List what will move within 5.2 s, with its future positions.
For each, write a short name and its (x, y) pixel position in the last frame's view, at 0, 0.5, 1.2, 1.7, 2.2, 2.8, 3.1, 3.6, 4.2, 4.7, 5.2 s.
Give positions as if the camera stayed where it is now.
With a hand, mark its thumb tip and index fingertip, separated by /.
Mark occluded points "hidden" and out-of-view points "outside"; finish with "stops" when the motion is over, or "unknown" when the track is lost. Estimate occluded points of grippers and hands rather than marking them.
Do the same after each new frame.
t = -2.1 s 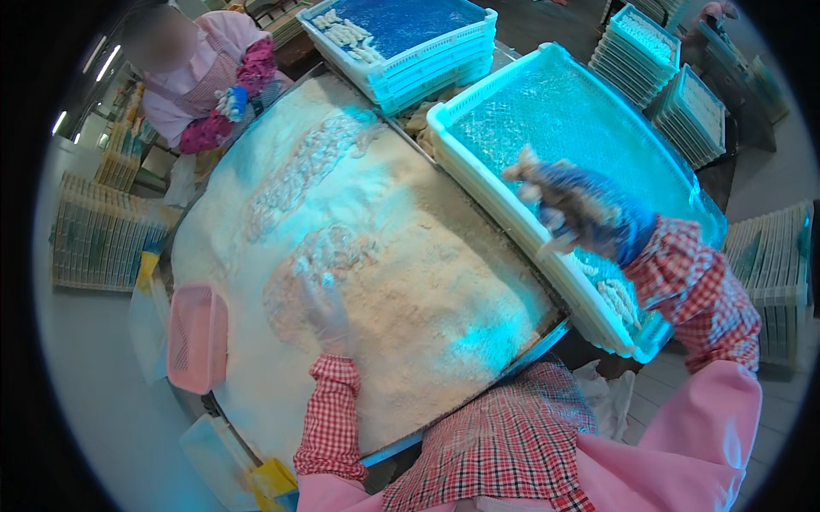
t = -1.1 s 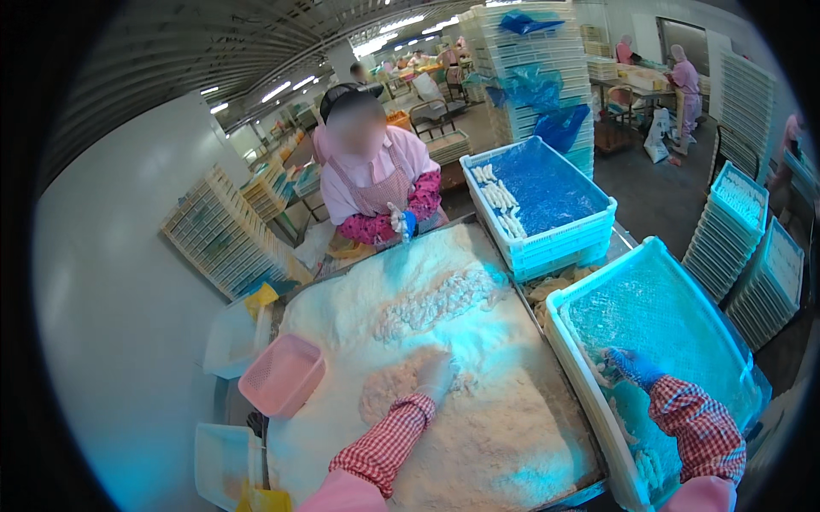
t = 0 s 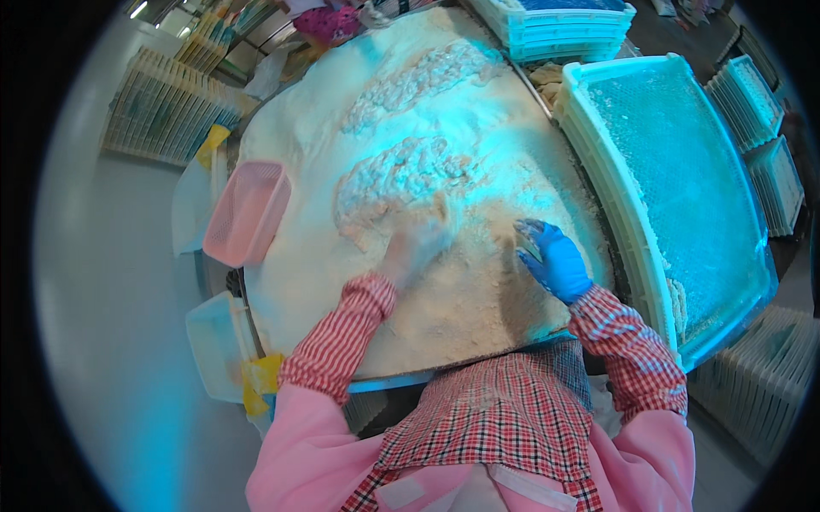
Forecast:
flour-coated food strip: hidden hidden (454, 262) (465, 279) (469, 271) (480, 277) (484, 280) (491, 305) (687, 290) stops
left hand: (438, 238)/(440, 233) (422, 279)/(420, 270) (448, 278)/(453, 262) (462, 285)/(465, 273) (464, 280)/(450, 259) (481, 267)/(468, 245) (442, 286)/(431, 270) (474, 297)/(470, 266) (460, 315)/(456, 280) (466, 199)/(466, 181) (430, 254)/(439, 241)
right hand: (519, 253)/(517, 223) (525, 230)/(517, 205) (523, 259)/(512, 243) (482, 281)/(468, 252) (476, 259)/(459, 260) (505, 259)/(490, 256) (483, 254)/(468, 265) (493, 296)/(480, 283) (719, 280)/(698, 276) (688, 283)/(693, 254) (491, 268)/(496, 233)

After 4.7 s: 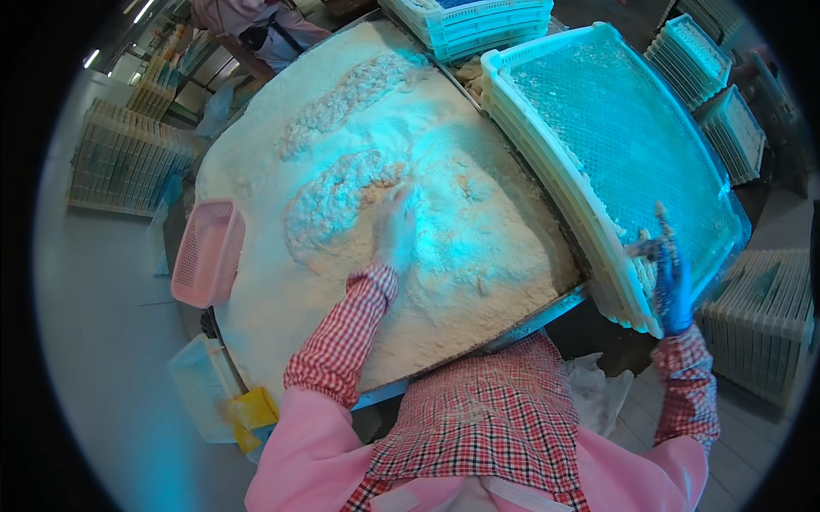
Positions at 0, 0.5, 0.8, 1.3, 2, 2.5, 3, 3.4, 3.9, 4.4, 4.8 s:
flour-coated food strip: hidden hidden hidden (469, 210) hidden hidden (466, 267) (452, 259) (460, 270) (467, 280) (561, 271)
left hand: (409, 205)/(406, 188) (382, 265)/(388, 251) (397, 260)/(391, 246) (397, 277)/(387, 266) (429, 278)/(412, 250) (451, 265)/(439, 232) (386, 234)/(376, 221) (427, 275)/(423, 268) (459, 284)/(453, 253) (437, 258)/(415, 236) (448, 256)/(431, 226)
right hand: (649, 245)/(649, 214) (443, 268)/(441, 232) (471, 200)/(481, 180) (476, 200)/(468, 202) (444, 263)/(423, 262) (468, 264)/(451, 246) (482, 236)/(458, 239) (480, 230)/(450, 226) (460, 281)/(447, 254) (476, 254)/(455, 260) (468, 251)/(449, 255)

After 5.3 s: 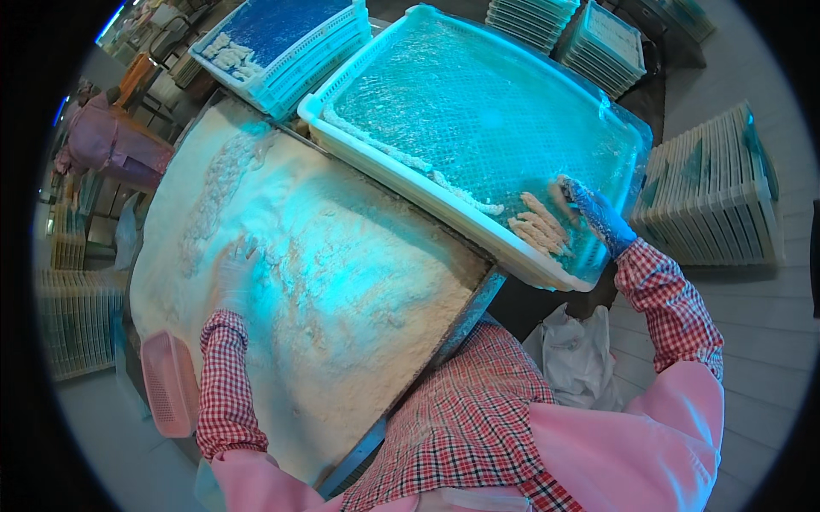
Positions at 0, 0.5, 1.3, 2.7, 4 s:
flour-coated food strip: (562, 202) (535, 208) stops
flour-coated food strip: hidden hidden hidden (295, 383) (336, 319)
left hand: (256, 262)/(254, 242) (301, 322)/(304, 309) (294, 361)/(284, 349) (306, 374)/(309, 366) (298, 279)/(280, 274)
right hand: (569, 178)/(555, 177) (465, 242)/(450, 217) (370, 315)/(358, 308) (295, 332)/(292, 325) (352, 274)/(341, 284)

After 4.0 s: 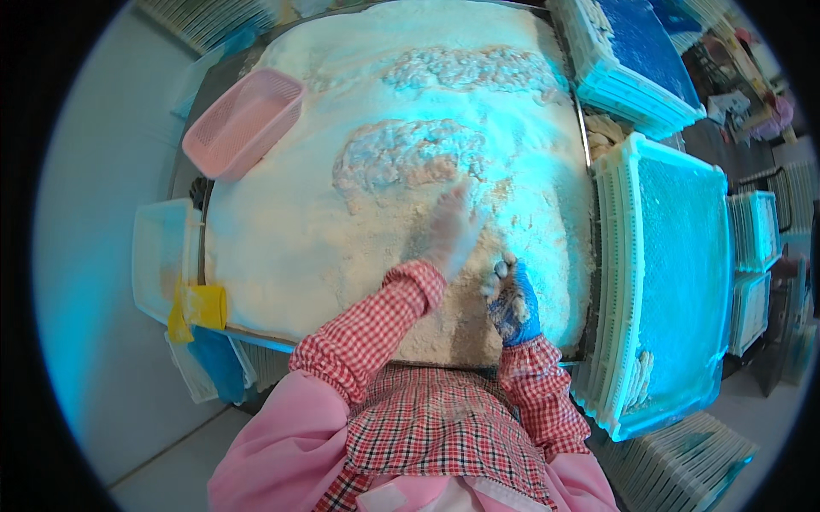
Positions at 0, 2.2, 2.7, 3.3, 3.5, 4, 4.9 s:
flour-coated food strip: (496, 284) hidden (648, 376) (656, 380) stops
left hand: (483, 210)/(472, 187) (469, 288)/(463, 257) (353, 230)/(339, 209) (374, 251)/(371, 237) (379, 277)/(375, 262) (382, 279)/(378, 265) (364, 258)/(362, 246)
right hand: (525, 263)/(507, 256) (464, 284)/(455, 264) (653, 362)/(641, 346) (584, 330)/(606, 302) (462, 294)/(475, 261) (494, 285)/(498, 253) (503, 286)/(514, 257)

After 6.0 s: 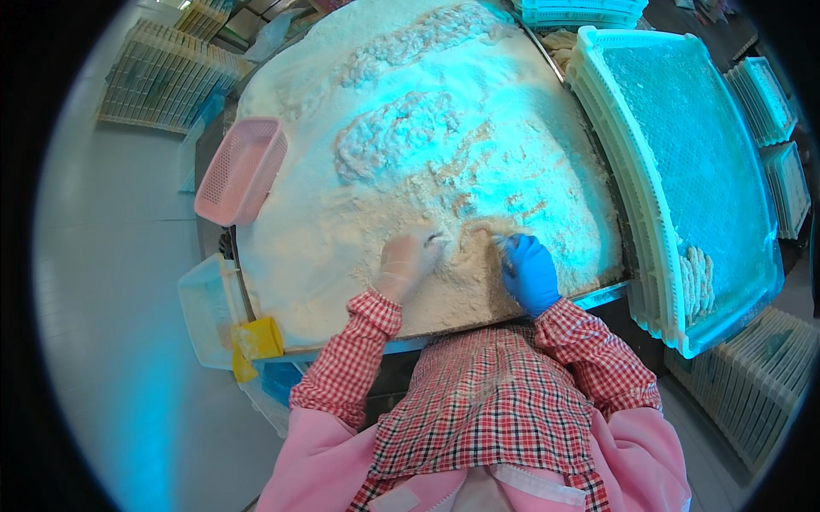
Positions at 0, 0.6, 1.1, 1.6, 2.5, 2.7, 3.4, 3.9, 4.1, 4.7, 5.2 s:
flour-coated food strip: (436, 239) (569, 229) (696, 223) (669, 198) stops
flour-coated food strip: hidden hidden hidden hidden (427, 237) (389, 221) (449, 251) (444, 250) (457, 253) (517, 253) (575, 254)
left hand: (445, 250)/(443, 231) (511, 263)/(498, 224) (410, 269)/(402, 253) (393, 269)/(392, 265) (422, 229)/(423, 226) (404, 227)/(404, 218) (455, 266)/(447, 249) (450, 265)/(437, 247) (458, 264)/(441, 241) (483, 254)/(479, 214) (397, 196)/(384, 176)
right hand: (500, 265)/(502, 254) (511, 249)/(490, 229) (696, 187)/(671, 183) (689, 207)/(671, 208) (505, 236)/(497, 202) (501, 243)/(496, 214) (472, 235)/(465, 232) (473, 225)/(446, 219) (475, 221)/(440, 222) (490, 256)/(490, 215) (578, 205)/(555, 207)

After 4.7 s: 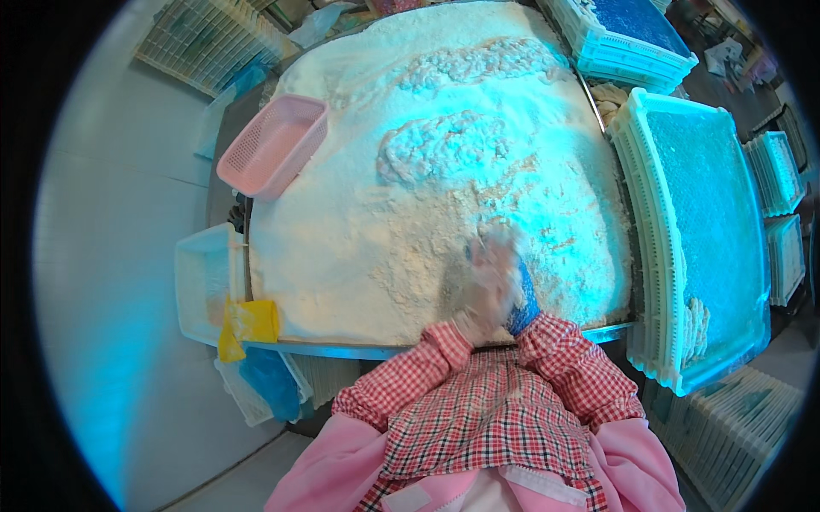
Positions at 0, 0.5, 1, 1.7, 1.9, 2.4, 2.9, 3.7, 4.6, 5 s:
flour-coated food strip: (548, 279) (601, 287) (689, 262) stops
flour-coated food strip: hidden hidden hidden (432, 262) (443, 259) (473, 252) (564, 236) (517, 303) (709, 311) (709, 311)
left hand: (520, 274)/(523, 237) (438, 204)/(430, 183) (381, 154)/(377, 160) (427, 259)/(419, 248) (423, 263)/(422, 253) (465, 260)/(463, 249) (426, 277)/(428, 257) (507, 280)/(499, 244) (484, 253)/(486, 239) (451, 266)/(449, 252)
right hand: (522, 278)/(528, 240) (611, 244)/(589, 243) (712, 248)/(694, 247) (496, 250)/(486, 227) (507, 276)/(493, 258) (492, 251)/(496, 245) (547, 235)/(556, 210) (524, 281)/(510, 269) (730, 326)/(721, 318) (586, 294)/(584, 279)

